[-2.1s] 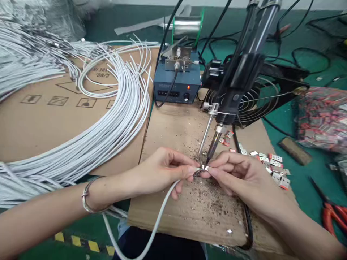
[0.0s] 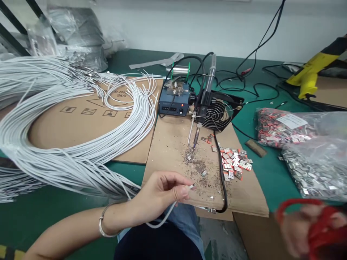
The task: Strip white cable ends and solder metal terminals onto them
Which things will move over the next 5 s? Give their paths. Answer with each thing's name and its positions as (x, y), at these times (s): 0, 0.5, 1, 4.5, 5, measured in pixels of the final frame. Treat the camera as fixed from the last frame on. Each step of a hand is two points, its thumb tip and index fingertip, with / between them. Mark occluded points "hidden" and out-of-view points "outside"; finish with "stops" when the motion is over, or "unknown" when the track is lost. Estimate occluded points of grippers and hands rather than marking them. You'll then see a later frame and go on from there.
white cable: (169, 212) (191, 212) (194, 212) (153, 222) (149, 224)
left hand: (198, 193)/(192, 194) (193, 216)/(188, 219) (190, 212)/(194, 221) (184, 191)/(185, 193) (182, 190)/(183, 195)

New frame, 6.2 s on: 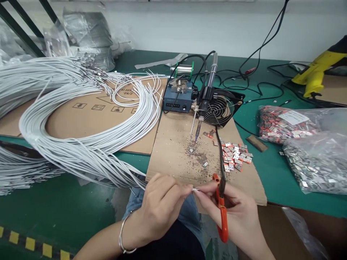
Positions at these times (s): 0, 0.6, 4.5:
white cable: (194, 190) (188, 186) (164, 203)
left hand: (185, 191)/(192, 192) (191, 193)/(194, 190) (186, 178)/(189, 186)
right hand: (197, 193)/(195, 195) (197, 191)/(193, 186) unknown

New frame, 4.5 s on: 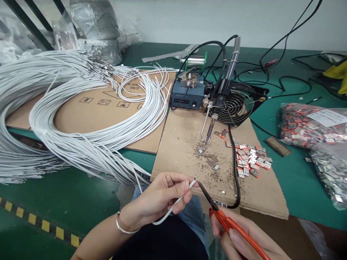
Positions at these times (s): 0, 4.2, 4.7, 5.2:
white cable: (170, 211) (215, 211) (227, 222) (244, 240)
orange-handled scissors: hidden (227, 235) (236, 250) outside
left hand: (196, 185)/(199, 194) (216, 215)/(226, 213) (226, 229)/(238, 226) (242, 243)/(252, 246)

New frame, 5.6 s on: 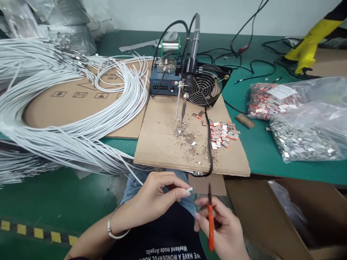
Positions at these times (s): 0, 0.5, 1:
white cable: (189, 190) (167, 195) (170, 197)
orange-handled scissors: (210, 213) (196, 195) (198, 201)
left hand: (189, 192)/(192, 197) (169, 195)/(167, 201) (165, 196)/(172, 204)
right hand: (195, 210)/(193, 208) (171, 196)/(170, 199) (174, 200)/(170, 205)

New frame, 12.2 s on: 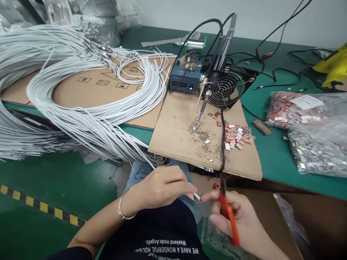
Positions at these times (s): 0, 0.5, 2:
white cable: (197, 196) (196, 193) (183, 195)
orange-handled scissors: (226, 207) (218, 192) (211, 207)
left hand: (191, 192)/(196, 196) (197, 192)/(199, 193) (183, 186)/(181, 199)
right hand: (203, 214)/(200, 209) (197, 198)/(190, 209) (214, 214)/(211, 209)

